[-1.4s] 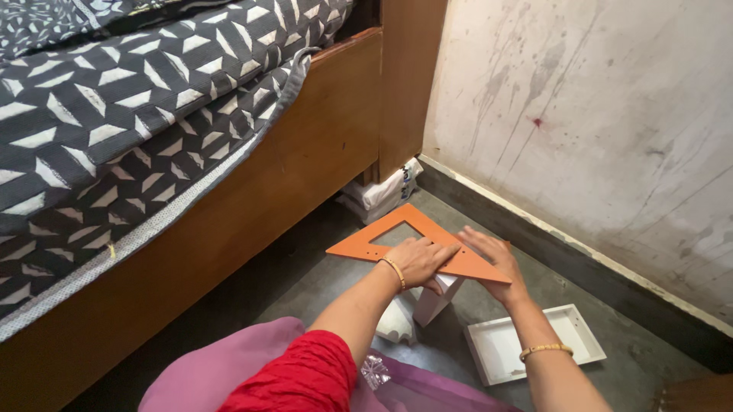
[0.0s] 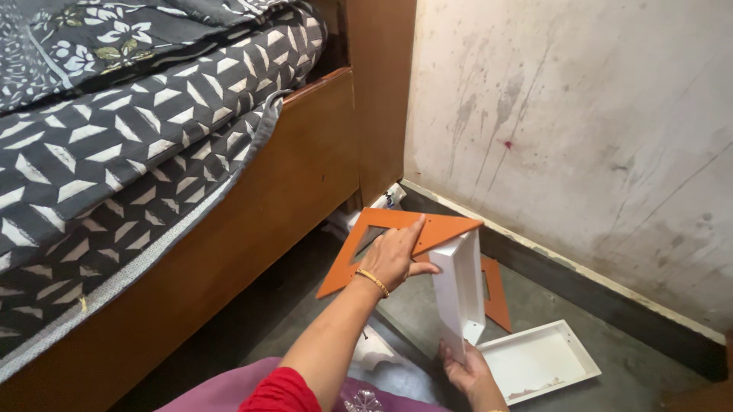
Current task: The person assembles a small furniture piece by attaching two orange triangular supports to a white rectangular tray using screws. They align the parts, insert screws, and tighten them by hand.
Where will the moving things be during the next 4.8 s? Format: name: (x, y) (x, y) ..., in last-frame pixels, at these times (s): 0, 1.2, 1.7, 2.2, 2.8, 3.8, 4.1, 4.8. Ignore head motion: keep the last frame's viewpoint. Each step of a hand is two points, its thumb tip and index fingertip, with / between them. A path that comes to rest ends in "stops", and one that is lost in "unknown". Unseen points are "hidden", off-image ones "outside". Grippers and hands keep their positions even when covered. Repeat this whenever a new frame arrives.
orange triangular support: (395, 238) (388, 265) (385, 264) (396, 275) (400, 264) (384, 258) (372, 272) (394, 269)
white rectangular tray: (460, 292) (428, 315) (425, 317) (427, 331) (431, 330) (407, 324) (410, 322) (411, 312)
left hand: (438, 274)/(421, 214) (425, 312)/(428, 256) (422, 311)/(426, 256) (435, 336)/(444, 276) (455, 327)/(441, 263) (420, 323)/(431, 260) stops
right hand: (454, 331)/(446, 329) (422, 346)/(418, 355) (466, 297)/(453, 306) (460, 287)/(466, 290) (469, 284)/(469, 277) (440, 283)/(448, 270) (418, 273)/(430, 276) (355, 337)/(355, 328)

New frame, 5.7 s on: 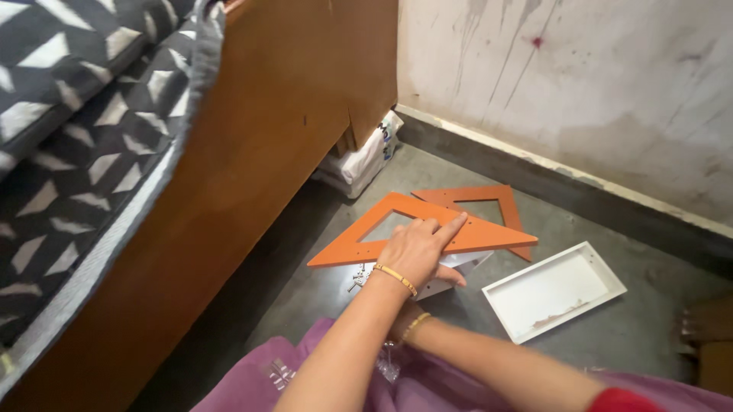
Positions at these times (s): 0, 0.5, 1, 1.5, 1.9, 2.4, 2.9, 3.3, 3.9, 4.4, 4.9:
orange triangular support: (412, 227) (407, 230) (394, 226) (396, 228) (388, 225) (394, 223) (400, 216) (402, 214) (380, 191) (377, 213) (391, 216)
white rectangular tray: (444, 275) (440, 290) (432, 292) (432, 289) (435, 282) (434, 284) (438, 287) (444, 284) (461, 222) (480, 182) (489, 186)
left hand: (462, 285)/(463, 215) (460, 282)/(471, 226) (456, 282)/(466, 230) (458, 280)/(451, 237) (455, 278)/(451, 234) (454, 292)/(448, 217) (450, 245)/(462, 224) (456, 251)/(477, 232) (392, 202)/(380, 167) (392, 184)/(373, 173) (400, 193)/(387, 174)
right hand: (376, 322)/(372, 313) (506, 248)/(496, 238) (473, 235)/(473, 222) (468, 246)/(466, 239) (460, 246)/(459, 238) (457, 263)/(449, 253) (475, 259)/(467, 235) (485, 255)/(491, 223) (502, 208)/(521, 179) (569, 167)/(562, 163) (572, 171)/(562, 169)

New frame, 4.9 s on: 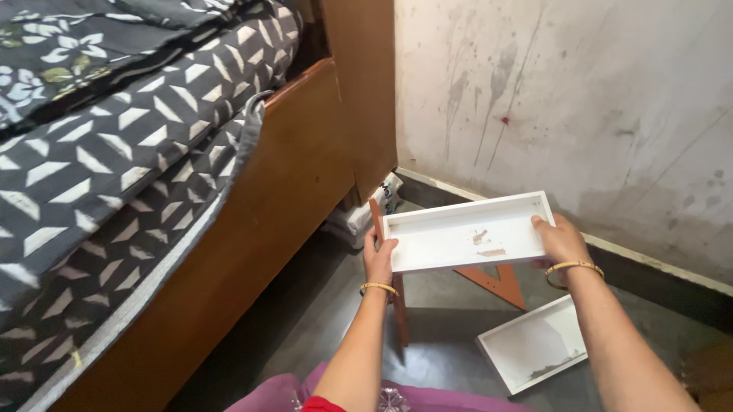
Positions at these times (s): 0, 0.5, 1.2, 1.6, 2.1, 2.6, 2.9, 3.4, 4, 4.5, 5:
orange triangular support: (387, 261) (394, 268) (394, 282) (398, 287) (401, 286) (402, 285) (400, 284) (399, 288) (395, 278) stops
white rectangular tray: (470, 232) (467, 242) (462, 252) (461, 257) (469, 264) stops
left hand: (394, 240)/(383, 225) (404, 254)/(389, 239) (403, 265)/(390, 247) (406, 266)/(396, 253) (411, 266)/(394, 247) (409, 273)/(401, 251) (414, 270)/(404, 256) (411, 268)/(402, 258) (411, 269)/(402, 262) (407, 271)/(396, 260) (407, 272)/(389, 259)
right hand: (535, 217)/(530, 217) (527, 227)/(521, 229) (517, 238)/(513, 240) (515, 243)/(512, 242) (525, 256)/(521, 257) (519, 265)/(518, 270) (516, 263)/(514, 270) (450, 263)/(455, 265) (370, 360)/(370, 359) (368, 352)/(369, 351) (368, 359)/(369, 357)

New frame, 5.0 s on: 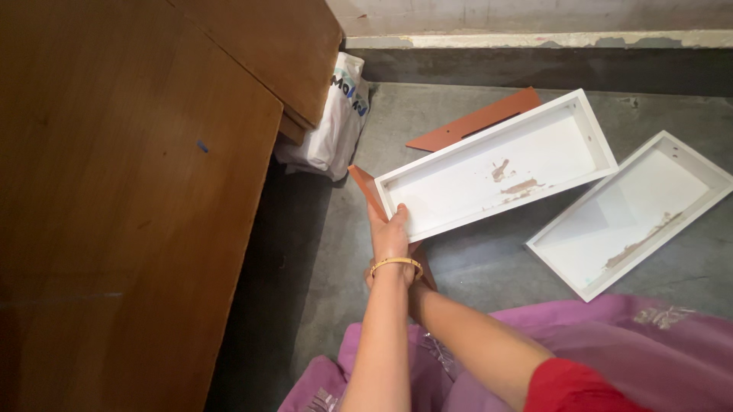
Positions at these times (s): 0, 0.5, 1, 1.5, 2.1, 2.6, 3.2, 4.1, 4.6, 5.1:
orange triangular support: (384, 220) (374, 212) (392, 224) (401, 222) stops
white rectangular tray: (495, 167) (482, 159) (488, 155) (497, 154) (497, 156) (499, 157) (504, 164) stops
left hand: (403, 207)/(373, 191) (395, 203)/(373, 188) (404, 200)/(374, 180) (424, 192)/(379, 169) (418, 196)/(379, 171) (422, 205)/(386, 180) (420, 207)/(392, 177) (417, 206)/(399, 178) stops
right hand: (392, 294)/(392, 291) (440, 307)/(440, 306) (404, 176)/(407, 176) (397, 171)/(400, 169) (397, 171)/(398, 168) (396, 176)/(403, 173) (405, 184)/(398, 186) (407, 181)/(402, 186) stops

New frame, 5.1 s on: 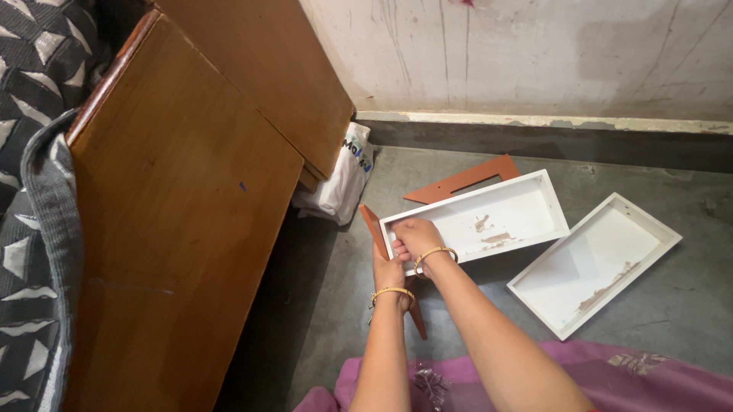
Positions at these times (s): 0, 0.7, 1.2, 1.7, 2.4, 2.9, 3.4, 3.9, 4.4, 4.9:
white rectangular tray: (475, 221) (476, 221) (476, 221) (475, 222) (476, 222) (477, 225) (472, 219) (460, 222) stops
left hand: (403, 252)/(389, 228) (403, 249)/(391, 228) (403, 248)/(390, 227) (404, 249)/(390, 229) (410, 259)/(396, 231) (409, 250)/(393, 223) (402, 254)/(387, 234) (391, 256)/(381, 246) (358, 310)/(357, 304) (380, 326)/(379, 321)
right hand: (397, 229)/(392, 233) (395, 227)/(393, 235) (397, 229)/(392, 232) (398, 230)/(394, 235) (389, 225)/(395, 235) (392, 226)/(393, 232) (394, 242)/(396, 243) (426, 271)/(421, 271) (434, 265)/(420, 266) (433, 265)/(419, 263)

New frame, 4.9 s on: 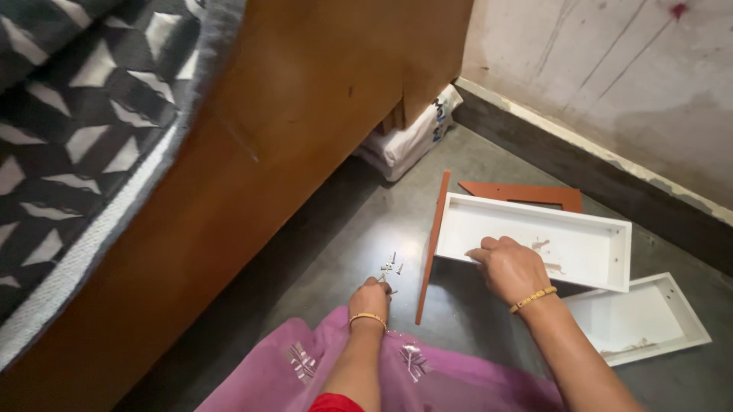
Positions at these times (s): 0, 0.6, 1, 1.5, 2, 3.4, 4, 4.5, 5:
orange triangular support: (433, 246) (435, 245) (438, 239) (439, 242) (438, 245) (451, 245) (448, 238) (429, 228) (429, 237)
white rectangular tray: (534, 241) (533, 238) (528, 232) (528, 229) (535, 231) (556, 232) (554, 234) (528, 217) (535, 222)
small metal screw: (387, 290) (410, 241) (429, 224) (432, 223) (431, 227) (440, 230) hidden hidden hidden
left hand: (388, 297)/(388, 292) (408, 244)/(406, 239) (426, 225)/(425, 220) (427, 226)/(428, 221) (432, 228)/(433, 221) (438, 229)/(438, 219) (455, 234)/(447, 221) (438, 230)/(435, 229) (441, 232)/(434, 229)
right hand: (486, 266)/(472, 258) (488, 266)/(475, 256) (489, 261)/(477, 250) (493, 260)/(480, 251) (500, 260)/(482, 254) (497, 258)/(495, 261) (496, 256)/(493, 258) (426, 311)/(431, 306) (379, 301)/(375, 289)

